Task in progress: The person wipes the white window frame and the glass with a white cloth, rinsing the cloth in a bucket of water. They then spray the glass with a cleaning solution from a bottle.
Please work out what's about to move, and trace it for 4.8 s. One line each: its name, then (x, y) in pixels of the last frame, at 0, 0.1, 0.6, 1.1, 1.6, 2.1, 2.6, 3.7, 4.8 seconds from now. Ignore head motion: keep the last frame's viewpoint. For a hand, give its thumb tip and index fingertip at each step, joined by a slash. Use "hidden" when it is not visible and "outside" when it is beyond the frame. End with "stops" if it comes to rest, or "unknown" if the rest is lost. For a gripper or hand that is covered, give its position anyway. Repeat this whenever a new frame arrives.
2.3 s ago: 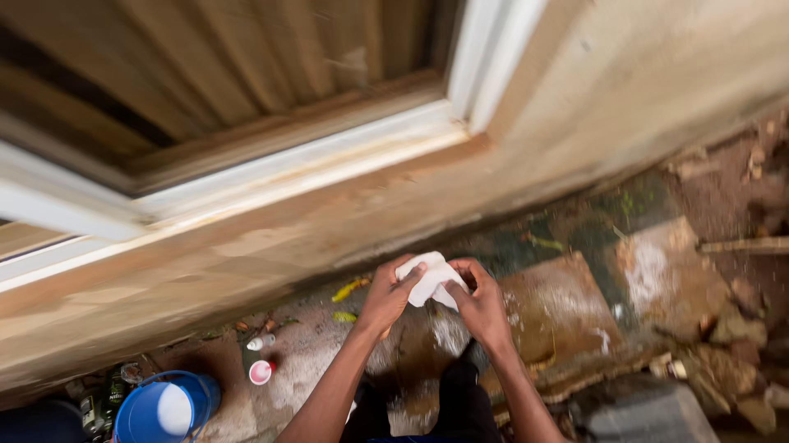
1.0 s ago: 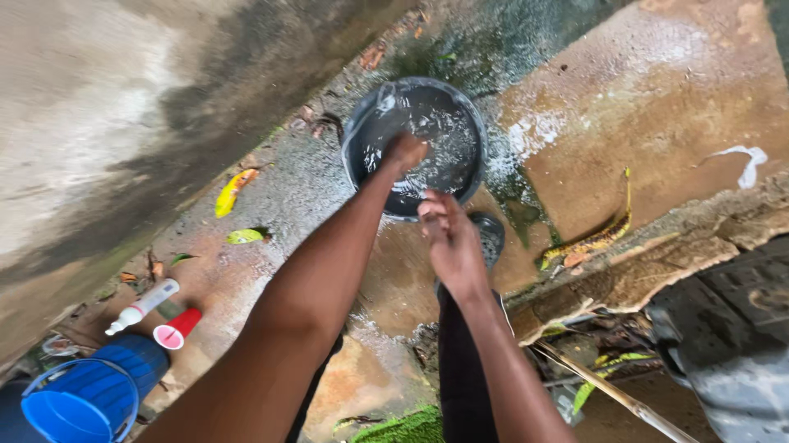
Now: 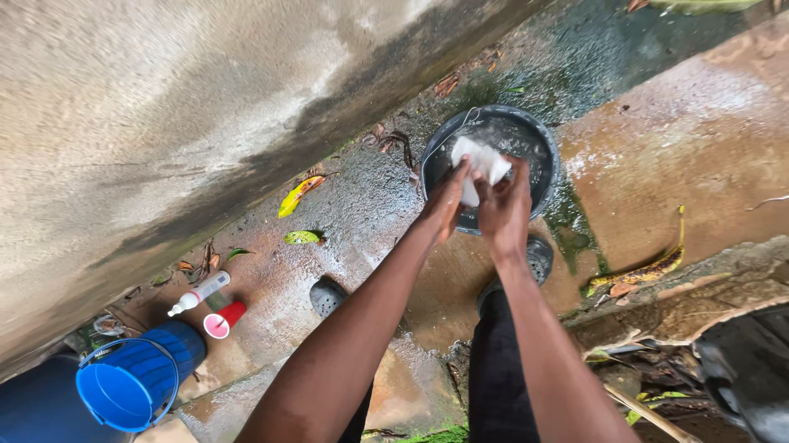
white cloth: (478, 167) (472, 177) (472, 215) (477, 227) (498, 263) (550, 349) outside hidden hidden
left hand: (467, 159)/(474, 163) (462, 159)/(481, 164) (473, 242)/(478, 230) (452, 222)/(456, 219) (508, 302)/(508, 282) (491, 265)/(475, 255) outside unknown
right hand: (482, 173)/(488, 175) (479, 180)/(485, 175) (499, 230)/(474, 182) (480, 239)/(471, 228) (526, 292)/(501, 239) (532, 286)/(528, 283) unknown

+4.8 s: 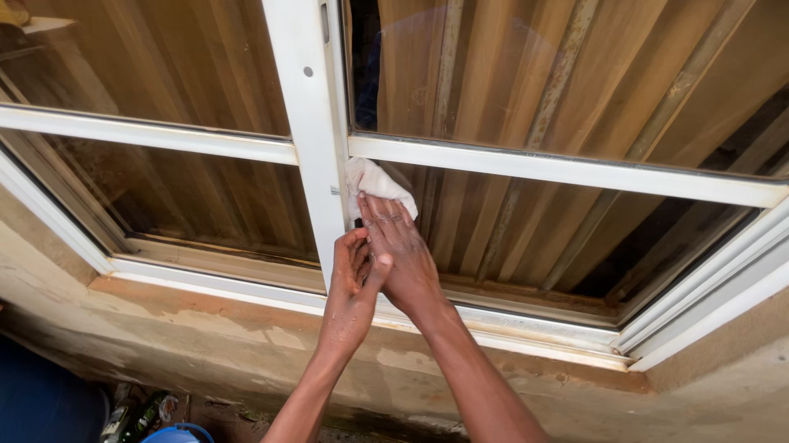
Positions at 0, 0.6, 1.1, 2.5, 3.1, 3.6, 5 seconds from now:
white cloth: (377, 190) (641, 227) (394, 191) (370, 280) (373, 256) (450, 304) (557, 225)
left hand: (392, 261)/(380, 229) (340, 281)/(347, 256) (352, 275)/(365, 246) (339, 307)/(339, 279) (335, 315)/(338, 275) (397, 330)/(400, 298) (462, 286)/(452, 252)
right hand: (374, 251)/(373, 197) (560, 218)/(624, 216) (391, 242)/(385, 191) (373, 318)/(359, 271) (372, 295)/(348, 254) (450, 335)/(439, 311) (494, 248)/(539, 226)

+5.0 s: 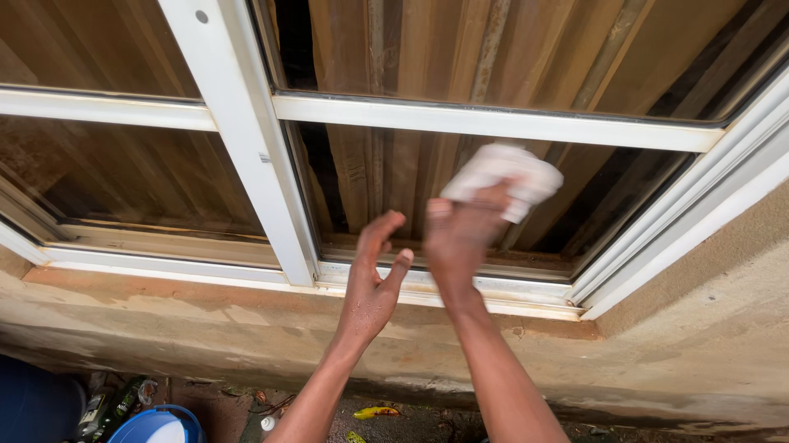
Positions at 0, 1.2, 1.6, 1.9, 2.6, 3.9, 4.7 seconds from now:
white cloth: (505, 181) (435, 227) (515, 267) (358, 254) (373, 162) (616, 199) (566, 162)
left hand: (408, 252)/(398, 217) (357, 273)/(342, 238) (357, 286)/(342, 252) (347, 299)/(331, 268) (297, 261)/(308, 236) (341, 251)/(354, 231) (325, 243)/(335, 217)
right hand: (443, 209)/(488, 183) (425, 255)/(424, 238) (489, 274)/(509, 256) (355, 279)/(352, 252) (354, 208)/(363, 166) (550, 205)/(618, 196) (522, 191)/(544, 161)

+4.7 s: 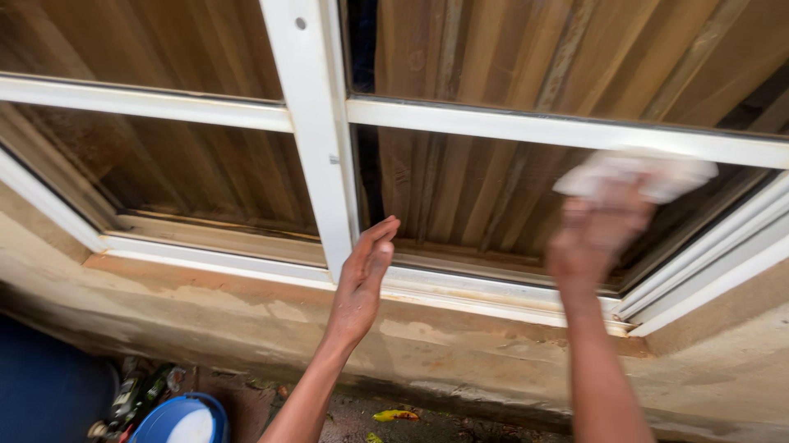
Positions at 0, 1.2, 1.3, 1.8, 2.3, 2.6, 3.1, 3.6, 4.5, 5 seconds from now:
white cloth: (635, 177) (399, 238) (422, 249) (477, 326) (479, 323) (495, 335) (576, 273) (435, 215) (371, 147) (376, 262)
left hand: (387, 247)/(394, 222) (387, 275)/(367, 250) (395, 276)/(372, 249) (470, 309)/(474, 296) (476, 314)/(476, 303) (476, 312)/(465, 290) (406, 268)/(410, 257) (353, 269)/(354, 246) (357, 258)/(335, 199) (396, 286)/(378, 262)
right hand: (584, 204)/(610, 175) (432, 254)/(425, 237) (454, 255)/(449, 241) (517, 294)/(517, 272) (492, 338)/(491, 323) (501, 325)/(499, 319) (577, 286)/(595, 273) (425, 234)/(430, 203) (353, 171)/(361, 137) (391, 279)/(377, 267)

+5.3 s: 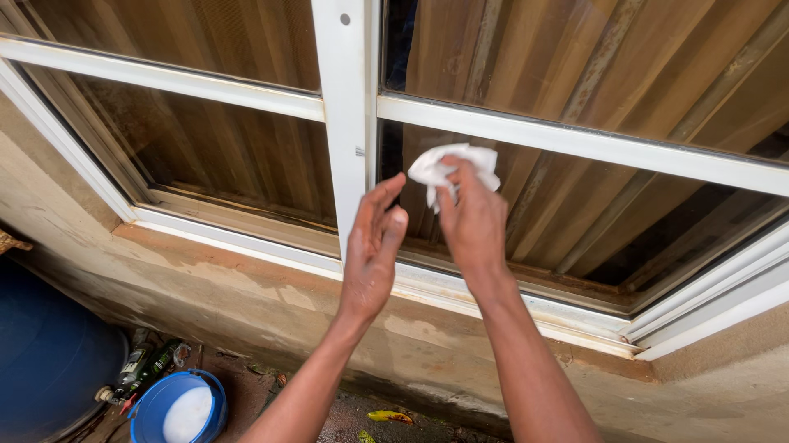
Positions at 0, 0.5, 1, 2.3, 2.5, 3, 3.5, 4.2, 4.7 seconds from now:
white cloth: (454, 171) (465, 241) (509, 283) (641, 312) (735, 240) (676, 198) (407, 152) (377, 243) (526, 206)
left hand: (404, 219)/(400, 189) (443, 270)/(438, 256) (493, 293)/(489, 278) (584, 335)/(577, 319) (587, 314)/(582, 295) (475, 284)/(473, 266) (364, 253)/(367, 234) (342, 275)/(349, 253) (367, 252)/(374, 232)
right hand: (437, 198)/(439, 173) (463, 259)/(454, 241) (514, 294)/(508, 278) (637, 313)/(646, 294) (656, 259)/(709, 231) (613, 218)/(651, 185) (381, 190)/(392, 149) (364, 280)/(363, 240) (484, 234)/(507, 201)

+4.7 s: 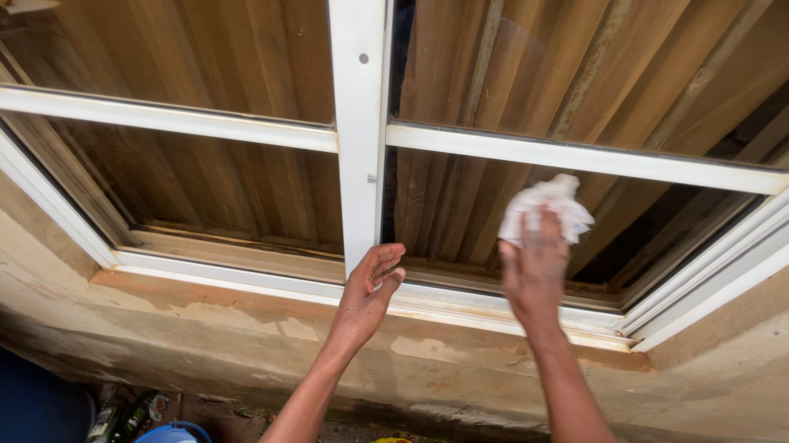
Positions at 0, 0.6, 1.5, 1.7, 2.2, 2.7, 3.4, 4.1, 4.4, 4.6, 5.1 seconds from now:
white cloth: (545, 213) (485, 278) (525, 176) (629, 189) (423, 121) (699, 161) (645, 298) (652, 307) (624, 318) (600, 318) (440, 294)
left hand: (400, 270)/(403, 249) (411, 296)/(410, 281) (495, 242)/(493, 209) (480, 244)/(478, 210) (445, 209)/(426, 161) (562, 246)/(567, 208) (552, 319)/(553, 299) (585, 330)/(586, 317) (544, 329)/(548, 317) (497, 313)/(501, 303) (413, 320)/(414, 308)
right hand: (505, 243)/(527, 209) (476, 297)/(471, 278) (508, 198)/(510, 171) (585, 215)/(616, 172) (406, 174)/(400, 132) (678, 205)/(677, 157) (636, 309)/(644, 285) (658, 308)/(663, 298) (627, 330)/(633, 317) (591, 328)/(596, 316) (450, 303)/(444, 290)

